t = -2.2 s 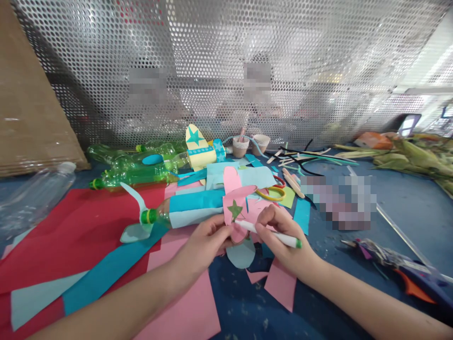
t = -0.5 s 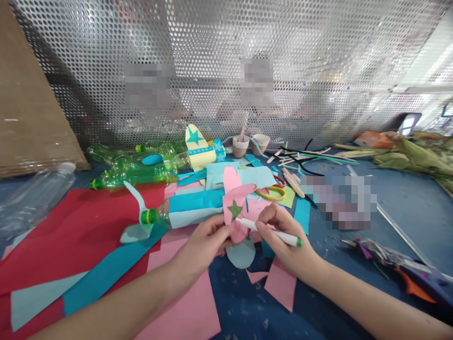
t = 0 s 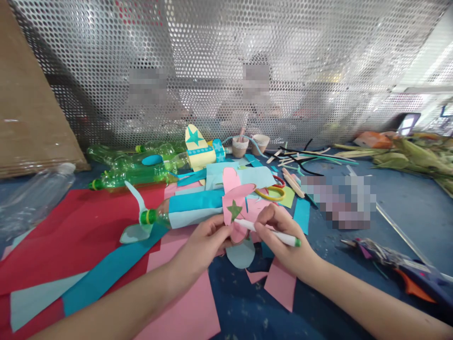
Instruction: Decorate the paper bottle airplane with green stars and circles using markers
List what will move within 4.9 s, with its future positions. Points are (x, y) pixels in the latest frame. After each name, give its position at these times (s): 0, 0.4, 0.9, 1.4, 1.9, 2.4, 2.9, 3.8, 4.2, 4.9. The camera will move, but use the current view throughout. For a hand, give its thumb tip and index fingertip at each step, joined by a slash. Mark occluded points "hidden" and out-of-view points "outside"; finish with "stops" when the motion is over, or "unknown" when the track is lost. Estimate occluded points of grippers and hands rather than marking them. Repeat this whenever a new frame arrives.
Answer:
white marker with green end: (268, 231) (268, 232) (267, 233) (270, 230) (278, 225) stops
right hand: (256, 222)/(266, 233) (254, 221)/(266, 233) (254, 223)/(265, 233) (256, 221)/(266, 230) (268, 212)/(272, 225) (259, 217)/(264, 223) (259, 220)/(265, 226) (258, 216)/(267, 225) stops

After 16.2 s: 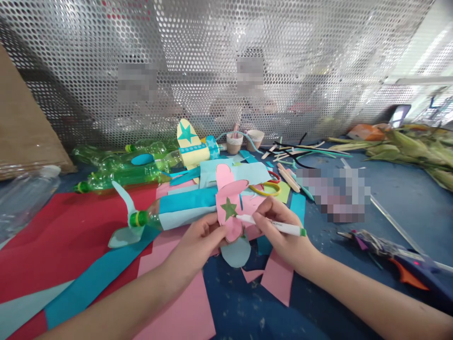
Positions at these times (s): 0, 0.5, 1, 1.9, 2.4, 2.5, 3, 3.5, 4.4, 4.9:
blue bottle airplane with pink tail: (199, 207) (199, 207) (199, 207) (199, 207) (199, 207) (199, 207) (199, 208) (199, 207) (202, 200) (199, 197)
white marker with green end: (271, 225) (271, 224) (269, 225) (269, 224) (269, 224) (270, 224) (270, 225) (273, 222) (280, 201) (284, 201)
left hand: (239, 224)/(240, 224) (239, 225)/(240, 224) (239, 223)/(240, 224) (238, 223)/(239, 224) (239, 223)/(240, 223) (239, 224)/(240, 223) (240, 224)/(239, 222) (238, 225)/(239, 221) (207, 215)/(209, 190) (211, 193)/(204, 167)
right hand: (254, 214)/(262, 224) (253, 213)/(262, 224) (252, 214)/(260, 224) (250, 214)/(260, 224) (253, 213)/(260, 223) (252, 213)/(260, 223) (253, 215)/(259, 222) (257, 207)/(263, 220) (272, 183)/(264, 193) (273, 184)/(264, 194)

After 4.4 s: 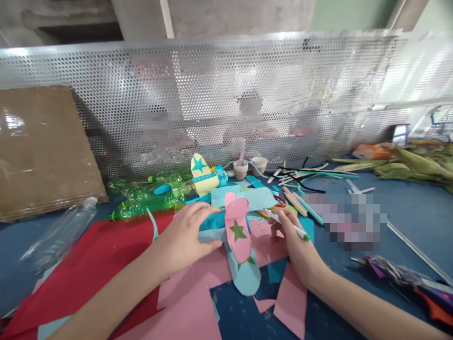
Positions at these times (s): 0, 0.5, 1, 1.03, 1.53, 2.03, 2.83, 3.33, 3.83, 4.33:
blue bottle airplane with pink tail: (216, 225) (213, 222) (226, 216) (227, 217) (240, 220) (240, 238) (238, 207) (248, 220) stops
white marker with green end: (287, 225) (289, 225) (273, 242) (273, 241) (279, 225) (278, 229) (295, 246) (271, 254) (264, 255) (254, 255)
left hand: (220, 239)/(222, 215) (223, 218)/(216, 194) (229, 199)/(209, 187) (232, 201)/(212, 188) (196, 179)/(193, 182) (202, 193)/(212, 197) (213, 207)/(213, 200) (213, 217)/(221, 210) (223, 228)/(224, 214) (221, 225)/(226, 221)
right hand: (277, 208)/(272, 217) (276, 209)/(271, 218) (247, 259)/(259, 238) (246, 260)/(259, 237) (261, 233)/(267, 221) (268, 238)/(261, 227) (281, 241)/(266, 234) (259, 244)/(258, 250) (252, 248)/(258, 252) (250, 258)/(250, 258)

